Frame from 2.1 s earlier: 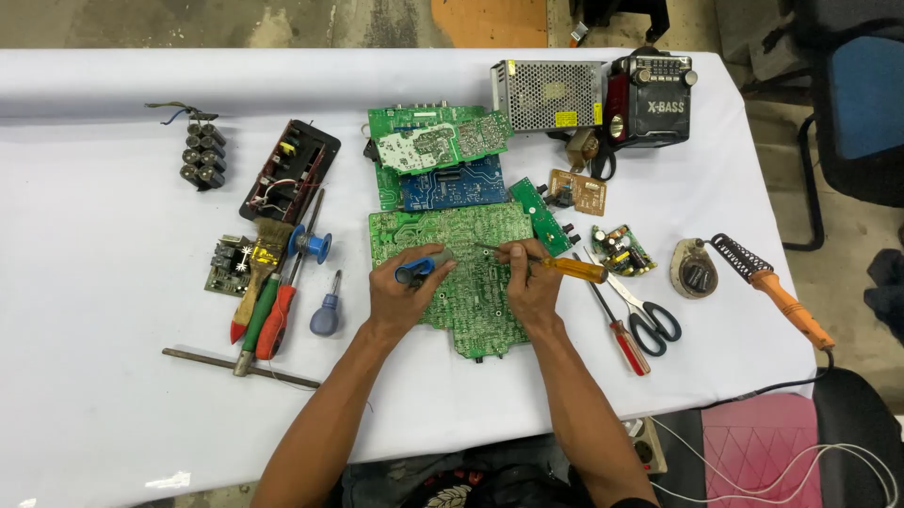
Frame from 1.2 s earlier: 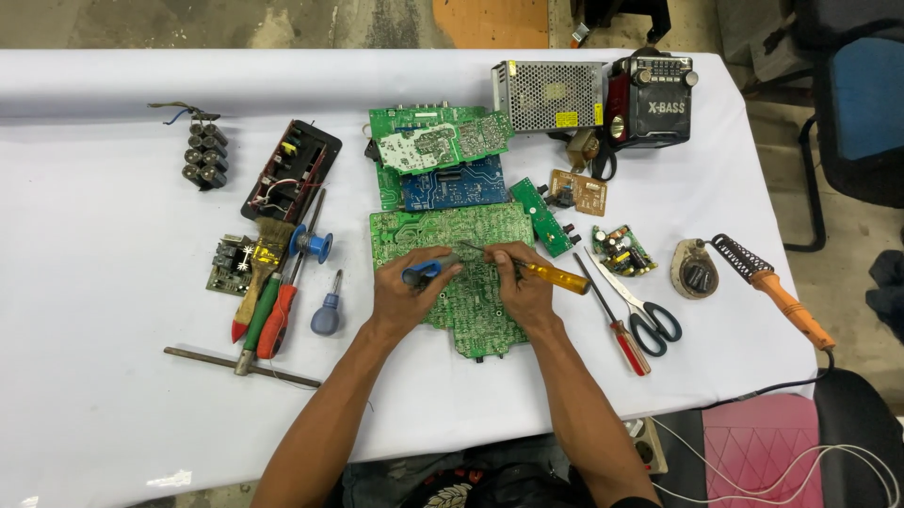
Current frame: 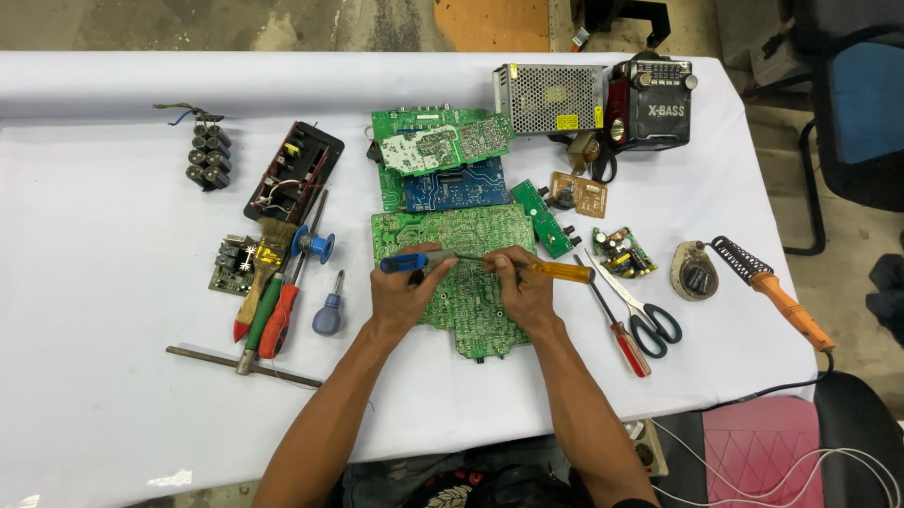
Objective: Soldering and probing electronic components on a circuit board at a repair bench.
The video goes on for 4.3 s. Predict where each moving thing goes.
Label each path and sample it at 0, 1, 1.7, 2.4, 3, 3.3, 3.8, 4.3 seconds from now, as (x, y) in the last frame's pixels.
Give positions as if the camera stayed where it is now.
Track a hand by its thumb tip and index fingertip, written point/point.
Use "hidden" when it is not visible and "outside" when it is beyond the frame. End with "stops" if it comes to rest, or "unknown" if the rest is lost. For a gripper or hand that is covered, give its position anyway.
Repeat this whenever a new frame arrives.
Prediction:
blue and grey pen-shaped tool: (415, 261) (407, 262) (410, 259) (417, 263) (424, 276) (428, 279) (435, 293) (422, 278)
yellow-handled screwdriver: (537, 267) (525, 278) (532, 267) (551, 260) (556, 261) (546, 264) (527, 274) (538, 267)
left hand: (451, 263)/(439, 249) (442, 252)/(428, 245) (445, 259)/(429, 253) (454, 263)/(440, 255) (459, 264)/(450, 254) (461, 267)/(453, 258) (466, 272)/(458, 261) (457, 258)/(447, 248)
right hand: (500, 253)/(483, 260) (486, 257)/(474, 255) (500, 249)/(486, 250) (519, 244)/(499, 251) (525, 242)/(506, 250) (516, 248)/(497, 256) (494, 252)/(479, 252) (503, 253)/(486, 259)

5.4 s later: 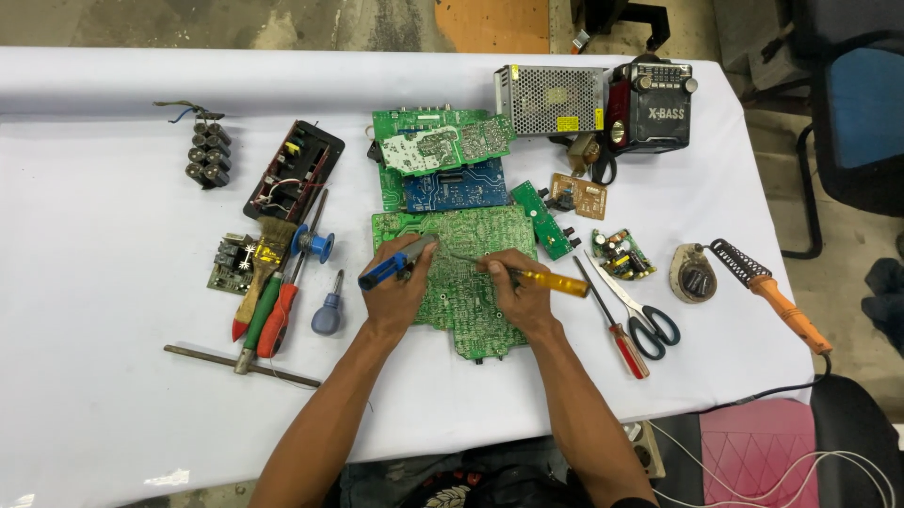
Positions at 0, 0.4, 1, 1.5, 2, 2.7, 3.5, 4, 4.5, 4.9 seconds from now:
large green and brown circuit board: (460, 274) (460, 274) (460, 274) (460, 274) (460, 274) (460, 274) (460, 283) (532, 305) (418, 286) (385, 300)
blue and grey pen-shaped tool: (395, 262) (399, 261) (384, 252) (365, 259) (361, 259) (357, 252) (401, 276) (451, 336) (375, 288) (303, 295)
yellow-handled screwdriver: (530, 275) (525, 272) (506, 284) (522, 271) (518, 271) (543, 262) (561, 315) (647, 386) (426, 395) (496, 311)
left hand: (431, 243)/(419, 238) (438, 250)/(423, 245) (430, 263)/(418, 252) (410, 278)/(412, 260) (409, 278)/(411, 262) (400, 266)/(400, 251) (402, 292)/(392, 304) (467, 346)/(452, 350) (369, 308)/(400, 333) (345, 324)/(343, 342)
right hand: (489, 258)/(475, 263) (491, 253)/(478, 251) (473, 268)/(461, 269) (488, 262)/(473, 268) (483, 265)/(468, 274) (510, 247)/(493, 253) (535, 295)/(549, 275) (593, 340)/(613, 306) (419, 363)/(406, 340) (471, 291)/(477, 282)

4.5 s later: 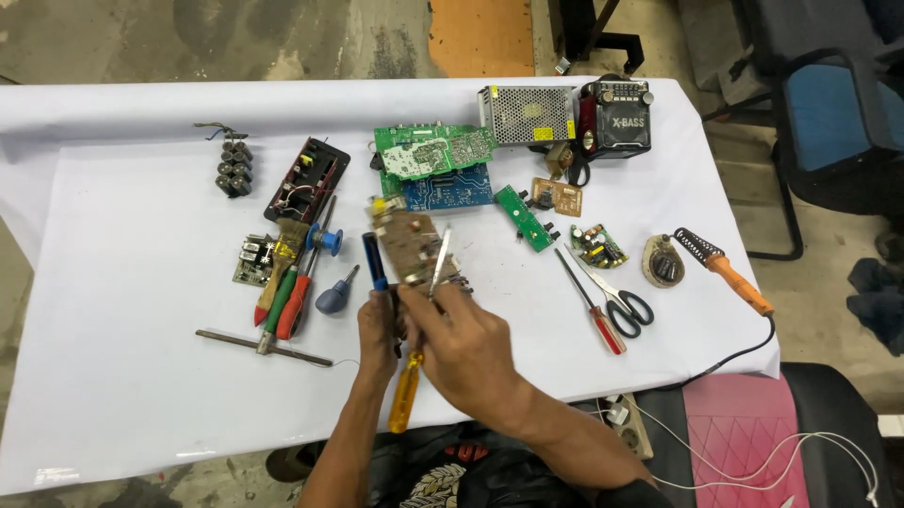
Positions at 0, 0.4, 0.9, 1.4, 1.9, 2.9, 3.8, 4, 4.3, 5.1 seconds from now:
large green and brown circuit board: (412, 261) (387, 285) (452, 291) (455, 275) stops
blue and grey pen-shaped tool: (377, 271) (314, 285) (370, 282) (382, 275) (386, 243) (386, 246) (414, 261) (418, 270) (416, 264) (421, 269)
yellow-handled screwdriver: (420, 339) (482, 287) (541, 289) (520, 264) (498, 305) (485, 318) (532, 262) (520, 263) stops
left hand: (372, 288)/(399, 311) (351, 310)/(349, 328) (400, 305)/(383, 317) (393, 293)/(374, 282) (395, 259)/(398, 251) (411, 257)/(411, 245) (440, 260)/(433, 247) stops
right hand: (414, 315)/(403, 293) (459, 271)/(464, 263) (517, 268)/(522, 256) (518, 251)/(522, 238) (476, 296)/(483, 281) (464, 311)/(467, 294) (496, 248)/(492, 248) (484, 252)/(481, 255) stops

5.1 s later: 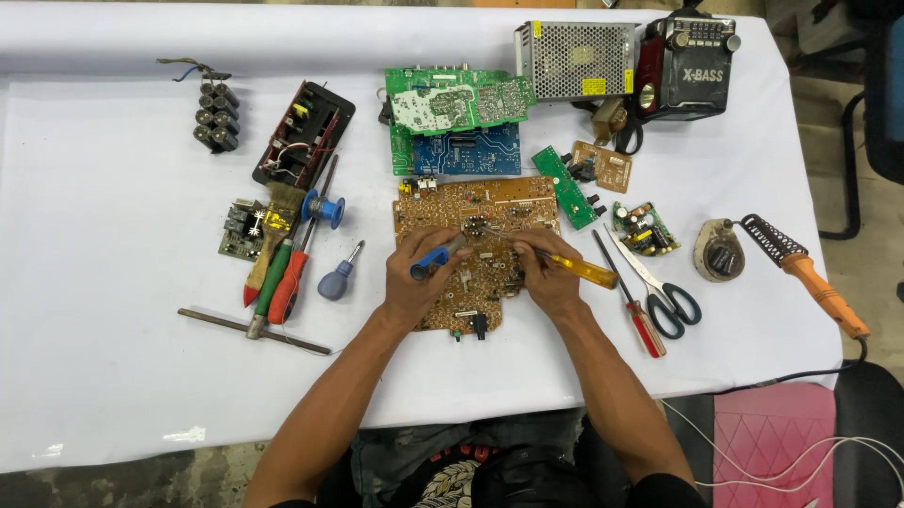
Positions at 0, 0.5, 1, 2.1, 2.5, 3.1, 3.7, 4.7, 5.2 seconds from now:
yellow-handled screwdriver: (557, 260) (556, 260) (556, 261) (551, 232) (559, 247) stops
right hand: (515, 239)/(508, 239) (516, 239)/(507, 241) (519, 233)/(510, 232) (510, 222)/(503, 219) (519, 227)/(508, 227) (509, 229)/(501, 228) (526, 227)/(507, 224) (521, 231)/(507, 232) (517, 231)/(506, 235)

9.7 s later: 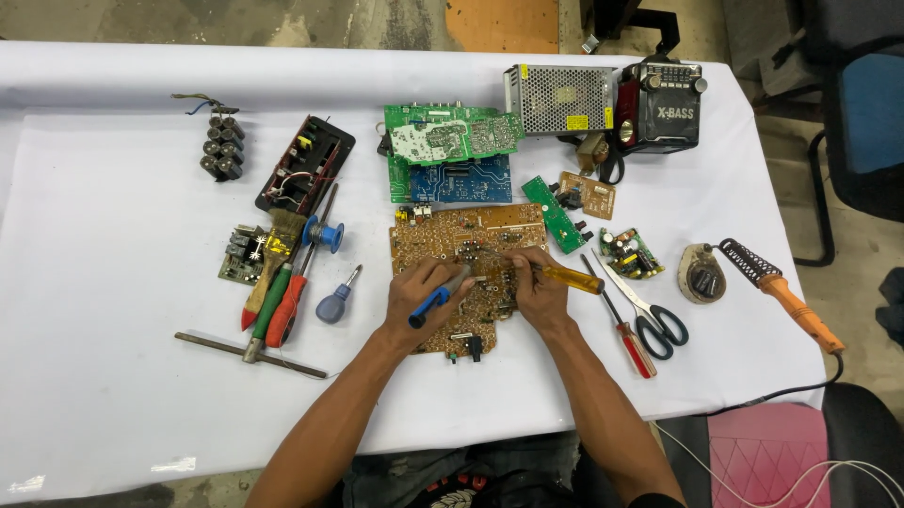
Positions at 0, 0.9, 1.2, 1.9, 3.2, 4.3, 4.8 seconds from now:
yellow-handled screwdriver: (548, 270) (542, 280) (544, 275) (535, 319) stops
right hand: (517, 252)/(503, 259) (507, 257)/(494, 256) (513, 257)/(501, 261) (511, 290)/(509, 282) unknown

